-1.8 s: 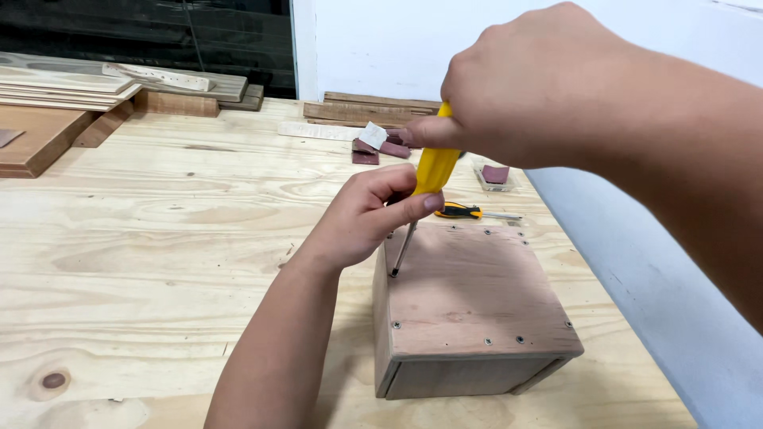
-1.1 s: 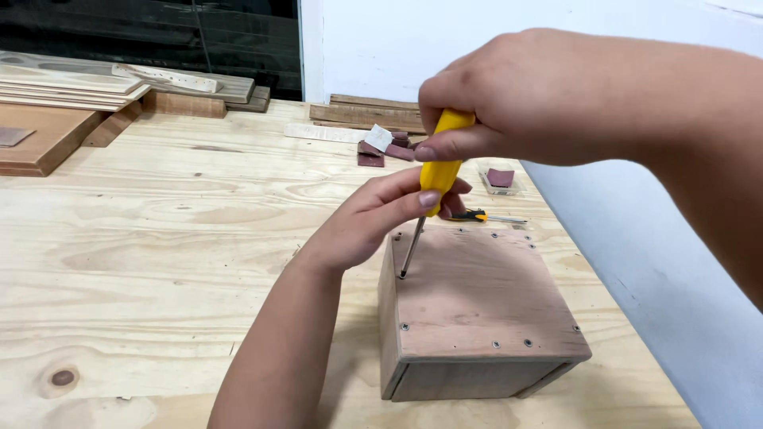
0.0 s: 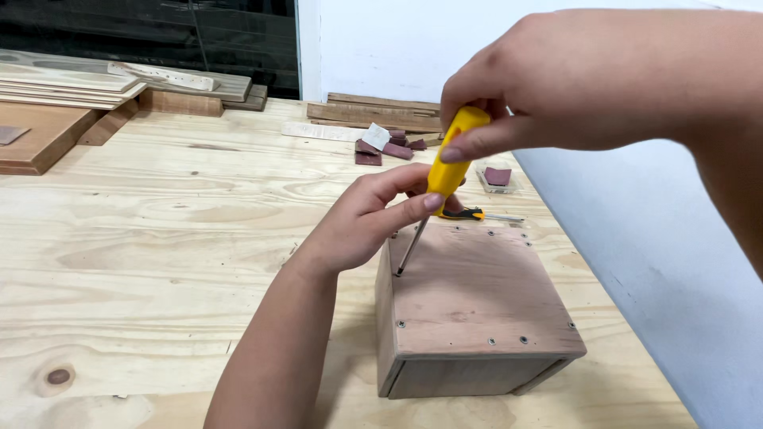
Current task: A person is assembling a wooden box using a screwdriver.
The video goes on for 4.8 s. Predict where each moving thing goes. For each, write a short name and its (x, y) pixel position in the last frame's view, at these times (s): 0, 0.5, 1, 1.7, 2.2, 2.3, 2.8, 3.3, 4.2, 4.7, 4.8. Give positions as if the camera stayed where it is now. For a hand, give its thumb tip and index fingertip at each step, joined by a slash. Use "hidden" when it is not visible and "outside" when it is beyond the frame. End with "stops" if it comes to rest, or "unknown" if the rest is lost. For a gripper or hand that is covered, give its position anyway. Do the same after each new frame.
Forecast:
large yellow screwdriver: (441, 186) (441, 185) (434, 185) (430, 182) (427, 183) (427, 186) (433, 183) (428, 184) (432, 174) (418, 170) (419, 172)
left hand: (440, 198)/(459, 193) (448, 207)/(449, 190) (455, 192)/(420, 192) (440, 205)/(444, 181) (452, 198)/(417, 191) (455, 194)/(408, 194) (433, 196)/(441, 174) (425, 178)/(451, 152) (440, 185)/(423, 153) (434, 176)/(422, 147) (444, 181)/(417, 148)
right hand: (448, 156)/(471, 149) (437, 148)/(527, 140) (450, 154)/(455, 136) (436, 155)/(512, 149) (425, 155)/(495, 133) (434, 166)/(475, 139) (417, 145)/(507, 144) (444, 165)/(443, 160) (441, 197)/(424, 157) (420, 170)/(426, 121) (397, 144)/(460, 139)

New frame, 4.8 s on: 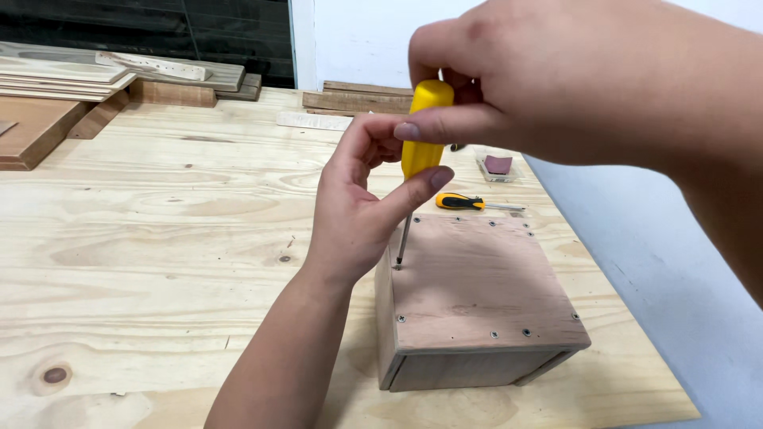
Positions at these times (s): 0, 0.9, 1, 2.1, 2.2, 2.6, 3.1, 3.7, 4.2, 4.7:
large yellow screwdriver: (420, 163) (423, 163) (426, 164) (421, 159) (424, 161) (420, 158) (426, 160) (417, 155) (413, 155) (392, 144)
left hand: (446, 172)/(417, 138) (428, 167)/(422, 134) (441, 173)/(412, 142) (436, 171)/(422, 140) (415, 154)/(445, 128) (424, 166)/(436, 126) (430, 178)/(435, 119) (414, 157)/(417, 122) (418, 161)/(421, 126) (414, 152)/(379, 115)
right hand: (397, 134)/(463, 128) (426, 157)/(422, 131) (393, 147)/(444, 124) (381, 133)/(439, 119) (433, 133)/(423, 117) (422, 134)/(426, 121) (425, 164)/(425, 118) (435, 134)/(418, 99) (438, 107)/(388, 68) (404, 262)/(400, 253)

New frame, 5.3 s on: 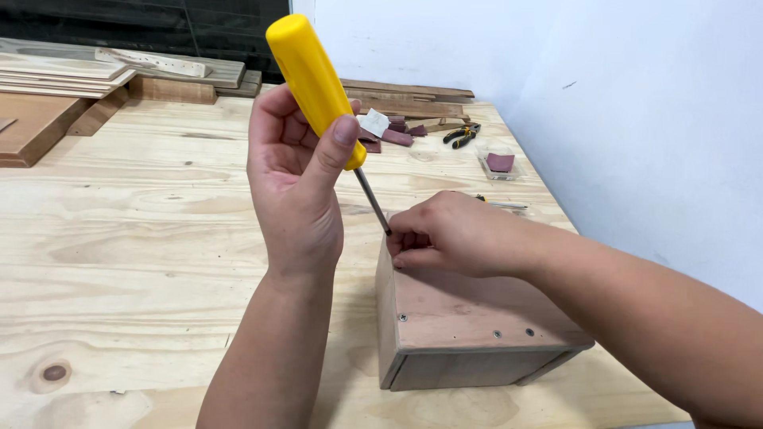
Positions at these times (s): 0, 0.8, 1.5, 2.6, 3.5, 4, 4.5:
large yellow screwdriver: (335, 129) (323, 124) (325, 125) (325, 124) (328, 130) (430, 196) (444, 208)
small metal screw: (398, 245) (399, 231) (398, 246) (413, 237) hidden hidden hidden
small metal screw: hidden hidden (388, 225) (412, 235) hidden hidden hidden
left hand: (350, 122)/(315, 93) (335, 112)/(303, 90) (341, 112)/(311, 92) (337, 113)/(302, 93) (339, 121)/(303, 96) (448, 202)/(431, 161) (466, 223)/(447, 179)
right hand: (397, 263)/(406, 259) (392, 223)/(398, 212) (393, 228)/(398, 226) (427, 245)/(421, 238) (488, 223)/(483, 218) (488, 163)/(487, 158) (455, 171)/(471, 148)

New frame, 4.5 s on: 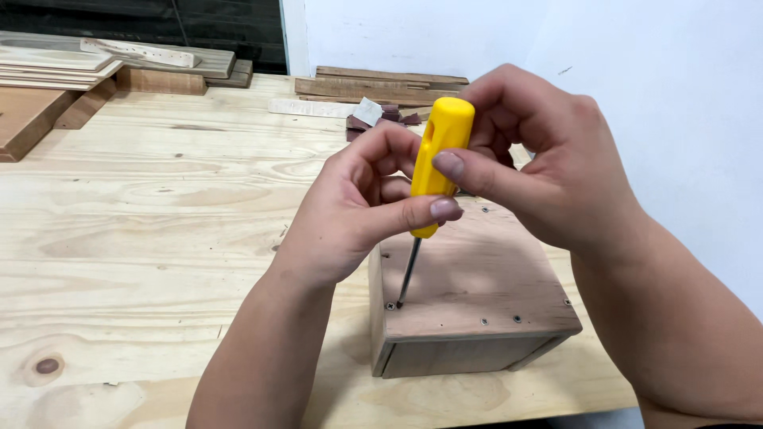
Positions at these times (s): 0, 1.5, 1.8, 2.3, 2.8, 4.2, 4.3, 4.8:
large yellow screwdriver: (429, 195) (422, 198) stops
left hand: (451, 210)/(433, 166) (448, 218)/(440, 172) (446, 217)/(427, 172) (429, 200)/(438, 184) (412, 184)/(445, 144) (420, 183)/(448, 152) (411, 173)/(432, 160) (406, 167)/(438, 138)
right hand: (440, 157)/(456, 133) (401, 151)/(435, 141) (393, 137)/(415, 138) (413, 149)/(408, 114) (415, 141)/(382, 121) (411, 137)/(404, 85) (433, 139)/(395, 77) (441, 133)/(408, 73)

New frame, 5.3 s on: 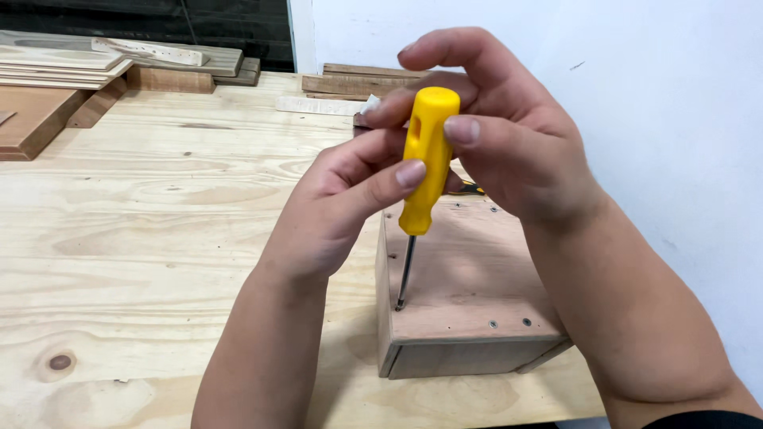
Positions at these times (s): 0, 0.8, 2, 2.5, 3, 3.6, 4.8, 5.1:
large yellow screwdriver: (421, 191) (419, 191) (420, 185) (410, 185) (413, 185) (411, 185) (277, 137) (283, 138)
left hand: (420, 169)/(445, 154) (410, 161)/(444, 132) (427, 172)/(449, 142) (428, 173)/(429, 132) (432, 179)/(438, 126) (418, 162)/(440, 131) (259, 114)/(251, 79) (267, 109)/(258, 77)
right hand: (451, 124)/(411, 62) (461, 117)/(414, 64) (448, 121)/(399, 65) (431, 132)/(404, 73) (433, 125)/(407, 75) (448, 107)/(396, 67) (395, 304)/(427, 294) (416, 305)/(399, 312)

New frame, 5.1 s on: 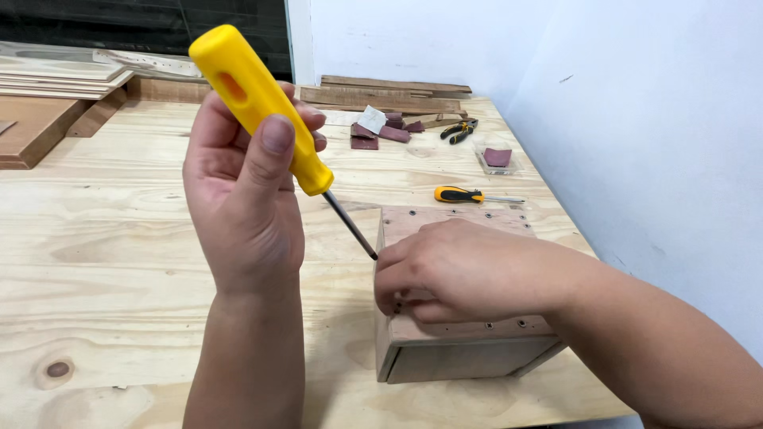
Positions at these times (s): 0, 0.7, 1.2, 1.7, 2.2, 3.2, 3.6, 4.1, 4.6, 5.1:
large yellow screwdriver: (292, 147) (287, 143) (314, 148) (367, 163) (410, 156) (480, 128) (475, 129) (474, 129) (472, 127) (472, 122)
left hand: (280, 120)/(269, 90) (275, 114)/(267, 91) (305, 124)/(299, 94) (372, 141)/(359, 117) (423, 151)/(408, 117) (506, 121)/(478, 112) (487, 115)/(487, 96) (475, 120)/(482, 98) (496, 127)/(463, 115) (494, 117)/(464, 110)
right hand: (416, 307)/(400, 314) (415, 299)/(409, 304) (511, 217)/(508, 209) (517, 214)/(497, 209) (541, 162)/(538, 163) (453, 71)/(493, 83) (467, 68)/(480, 71) (468, 65)/(486, 86) (466, 76)/(509, 86) (481, 80)/(479, 67)

